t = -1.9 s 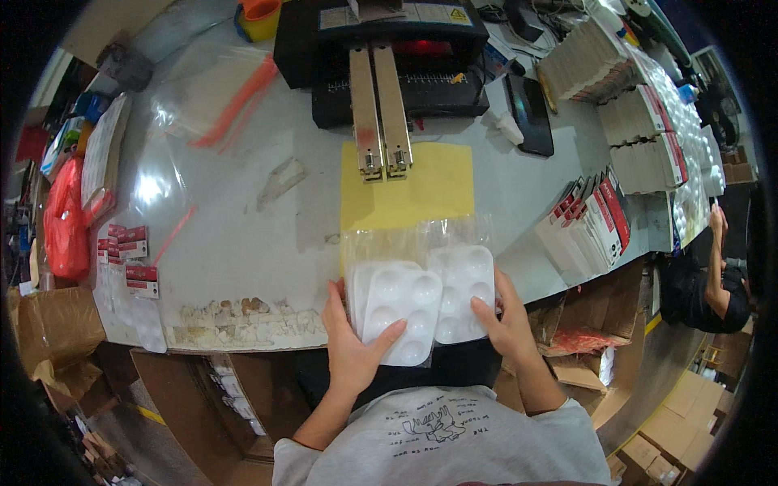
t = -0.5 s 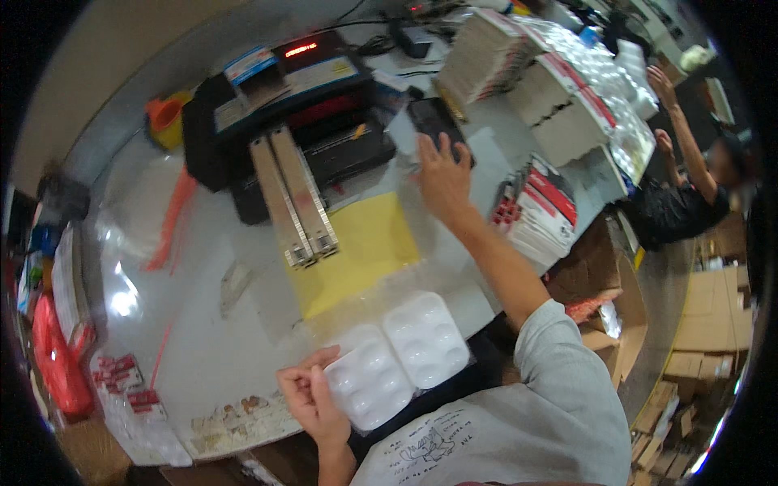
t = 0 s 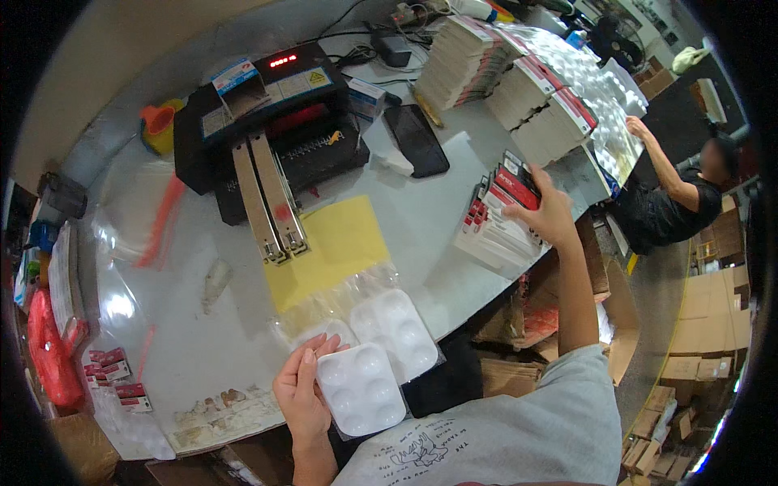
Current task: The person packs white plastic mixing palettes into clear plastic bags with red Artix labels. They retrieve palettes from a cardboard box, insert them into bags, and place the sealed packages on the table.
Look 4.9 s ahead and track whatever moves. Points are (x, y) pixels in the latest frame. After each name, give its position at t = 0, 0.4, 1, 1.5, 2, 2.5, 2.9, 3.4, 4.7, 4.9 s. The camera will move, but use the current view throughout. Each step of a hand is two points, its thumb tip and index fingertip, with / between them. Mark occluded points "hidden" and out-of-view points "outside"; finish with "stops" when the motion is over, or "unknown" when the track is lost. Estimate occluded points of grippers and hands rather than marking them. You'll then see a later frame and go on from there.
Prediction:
black smartphone: (417, 140) (416, 139) (429, 129) stops
bagged white palette: (361, 389) (348, 390) (345, 393) (362, 374) (349, 375) (335, 373) (318, 335) (315, 316) (190, 378) (190, 378)
red Artix header card: hidden hidden (510, 189) (471, 204) (356, 308) (318, 306) (303, 272) (293, 255) (161, 355) (161, 355)
red Artix header card: hidden hidden hidden hidden hidden hidden hidden hidden (364, 272) (332, 305)
left hand: (305, 351)/(318, 335) (290, 357)/(305, 343) (291, 362)/(306, 348) (322, 340)/(336, 328) (319, 341)/(325, 342) (278, 342)/(293, 345) (265, 296)/(281, 312) (263, 279)/(277, 297) (312, 347)/(324, 340) (316, 343)/(328, 339)
right hand: (504, 208)/(536, 160) (419, 185)/(425, 164) (507, 211)/(529, 165) (476, 220)/(482, 186) (336, 323)/(345, 301) (358, 304)/(363, 312) (335, 263)/(338, 278) (328, 245)/(329, 257) (413, 279)/(411, 240) (335, 322)/(346, 296)

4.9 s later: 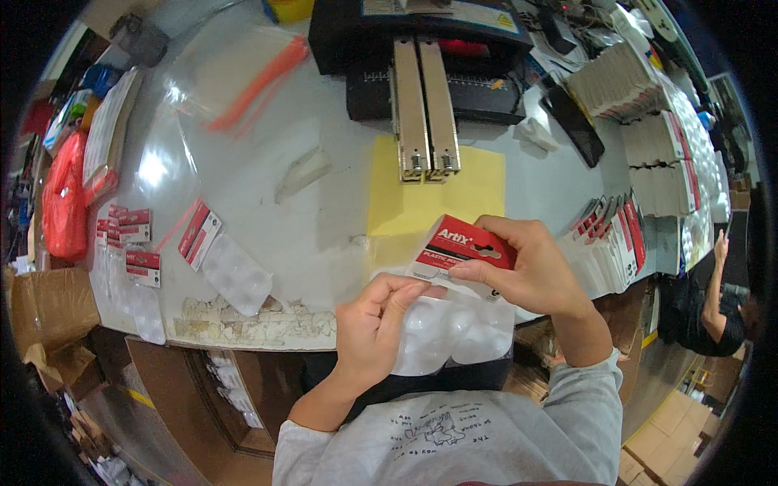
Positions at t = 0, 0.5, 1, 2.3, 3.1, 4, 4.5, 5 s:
bagged white palette: (423, 337) (423, 311) (419, 250) (259, 238) stops
bagged white palette: hidden hidden (406, 337) (408, 316) (417, 329) (419, 288) (414, 297) (420, 302)
red Artix header card: (464, 255) (418, 243) (404, 176) (211, 204) stops
red Artix header card: hidden hidden hidden (642, 225) (460, 250) (408, 209) (411, 216) (414, 213)
left hand: (415, 286)/(424, 285) (378, 266)/(389, 276) (370, 195)/(375, 217) (373, 276)/(362, 273) (414, 276)/(420, 274) (368, 220)/(380, 237) (371, 223)/(383, 240) (372, 213)/(385, 236)
right hand: (454, 274)/(467, 249) (466, 262)/(470, 259) (458, 196)/(451, 210) (617, 248)/(634, 216) (459, 265)/(466, 250) (459, 222)/(457, 237) (460, 224)/(462, 240) (465, 219)/(471, 235)

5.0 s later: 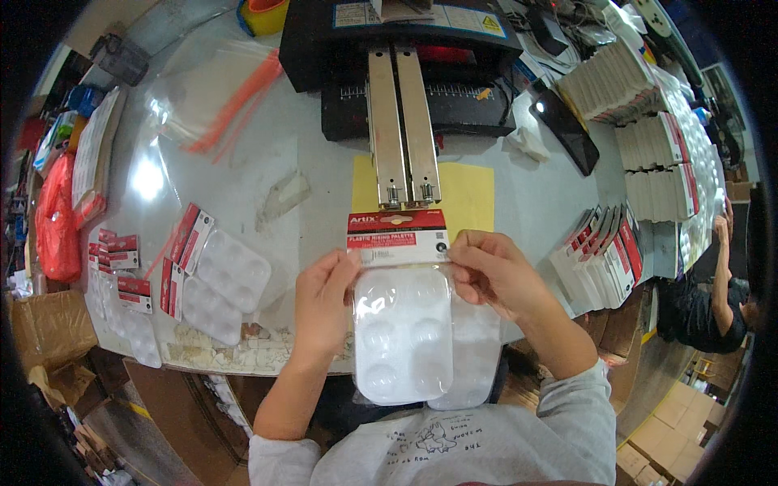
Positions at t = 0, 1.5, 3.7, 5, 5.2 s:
bagged white palette: (404, 335) (289, 266) stops
bagged white palette: hidden (447, 363) (311, 296) (241, 310) (241, 310)
bagged white palette: hidden hidden (393, 349) (437, 370) (423, 369)
red Artix header card: (397, 238) (194, 266) stops
red Artix header card: hidden (631, 232) (292, 211) (224, 236) (224, 236)
red Artix header card: hidden hidden hidden (506, 291) (480, 278)
left hand: (353, 242)/(366, 266) (425, 322)/(434, 313) (263, 229)/(265, 218) (417, 324)/(429, 316) (410, 321)/(421, 316)
right hand: (451, 244)/(457, 260) (610, 261)/(627, 210) (568, 209)/(563, 213) (507, 303)/(514, 268) (475, 272)/(480, 251)

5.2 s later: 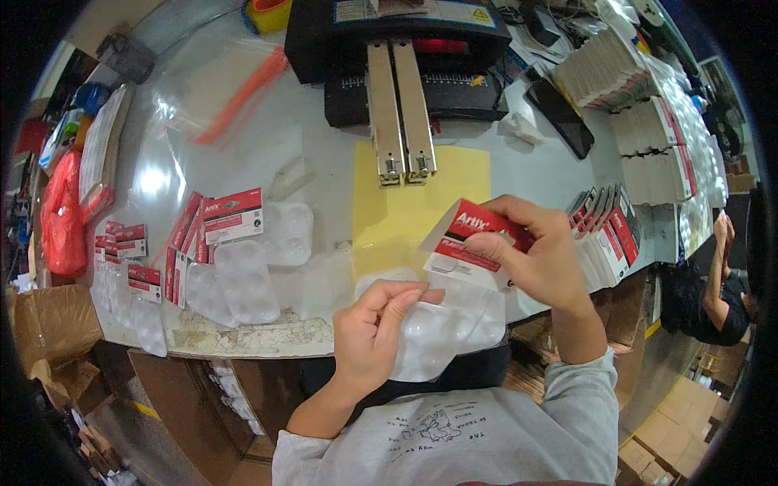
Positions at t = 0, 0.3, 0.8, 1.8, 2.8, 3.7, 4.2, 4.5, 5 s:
bagged white palette: (424, 343) (425, 334) (407, 313) (379, 267) (270, 298) stops
bagged white palette: hidden hidden hidden (397, 342) (415, 335) (424, 334) (422, 339) (397, 318) (395, 282)
red Artix header card: (475, 245) (461, 254) (408, 240) (368, 178) (259, 233) stops
red Artix header card: hidden hidden hidden hidden hidden (521, 248) (438, 270) (397, 242) (390, 208)
red Artix header card: hidden hidden hidden hidden (572, 257) (516, 198) stops
left hand: (410, 293)/(421, 290) (413, 284)/(421, 287) (363, 265)/(374, 270) (313, 205)/(318, 210) (402, 291)/(412, 286) (414, 292)/(426, 285) (407, 294)/(409, 295) (357, 269)/(364, 273) (350, 222)/(359, 238)
right hand: (470, 241)/(475, 223) (452, 254)/(459, 234) (458, 252)/(457, 248) (503, 195)/(501, 179) (543, 258)/(553, 218) (506, 239)/(506, 215) (423, 264)/(449, 249) (450, 247)/(455, 252) (437, 219)/(437, 236)

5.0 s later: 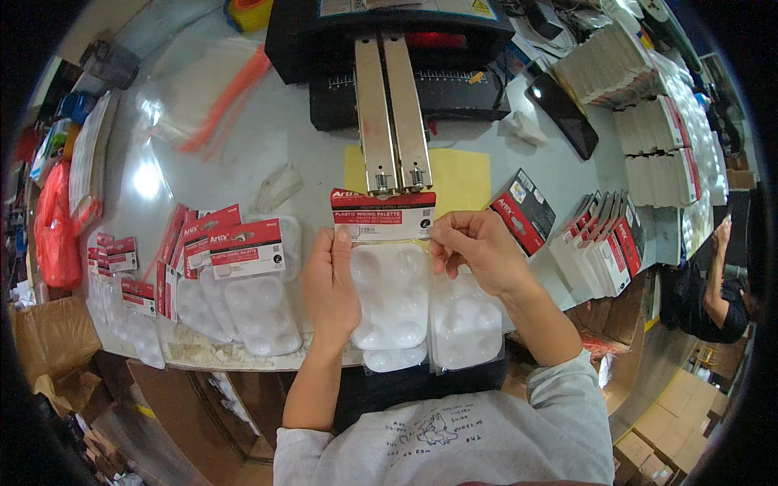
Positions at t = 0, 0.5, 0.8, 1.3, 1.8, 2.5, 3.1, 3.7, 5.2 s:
bagged white palette: (390, 296) (389, 298) (396, 322) (391, 273) (199, 274) stops
bagged white palette: (394, 358) (394, 358) (394, 358) (394, 358) (394, 358) (392, 329) (405, 349) (396, 329) (252, 290)
bagged white palette: hidden hidden hidden hidden (470, 339) (470, 339) (470, 339) (470, 339) (413, 317)
red Artix header card: (384, 215) (383, 215) (387, 230) (377, 181) (178, 214) stops
red Artix header card: (523, 211) (523, 211) (523, 211) (523, 211) (523, 211) (522, 216) (416, 284) (392, 251) (246, 224)
yellow sheet: (444, 187) (444, 187) (444, 187) (444, 187) (444, 187) (439, 201) (396, 199) stops
left hand: (341, 235)/(351, 250) (338, 221)/(351, 241) (341, 243)/(356, 264) (339, 210)/(351, 226) (246, 253)/(226, 229) (349, 284)/(338, 286) (390, 302)/(392, 300) (342, 272)/(353, 280) (387, 273)/(360, 263)
right hand: (434, 230)/(434, 248) (438, 213)/(442, 231) (441, 235)/(446, 250) (435, 198)/(435, 211) (501, 223)/(535, 172) (509, 220)/(536, 180) (421, 296)/(438, 268) (448, 272)/(448, 282) (522, 278)/(556, 240)

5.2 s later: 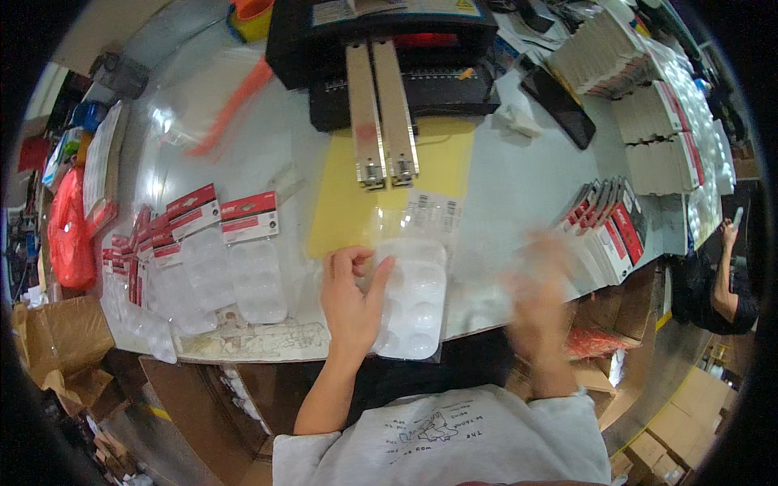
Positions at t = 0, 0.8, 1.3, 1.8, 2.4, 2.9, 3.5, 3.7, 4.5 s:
bagged white palette: (410, 304) (428, 328) (434, 331) (416, 332) (389, 307) (392, 276) (327, 278) (249, 256) (249, 256)
bagged white palette: hidden (411, 257) (411, 257) (411, 257) (411, 257) (411, 257) (411, 257) (411, 257) (421, 296)
red Artix header card: hidden (627, 222) (617, 256) (440, 268) (386, 234) (376, 193) (303, 195) (217, 204) (217, 204)
left hand: (386, 264)/(361, 255) (395, 274)/(413, 263) (411, 282)/(423, 271) (397, 290)/(401, 292) (342, 264)/(350, 264) (341, 217)/(351, 230) (268, 226)/(279, 231) (247, 247)/(235, 243) (390, 256)/(392, 257)
right hand: (520, 267)/(553, 229) (611, 243)/(634, 195) (589, 267)/(606, 232) (438, 286)/(448, 258) (446, 261)/(437, 263) (431, 209)/(428, 220) (522, 126)/(524, 109) (523, 136)/(521, 115) (616, 230)/(636, 203)

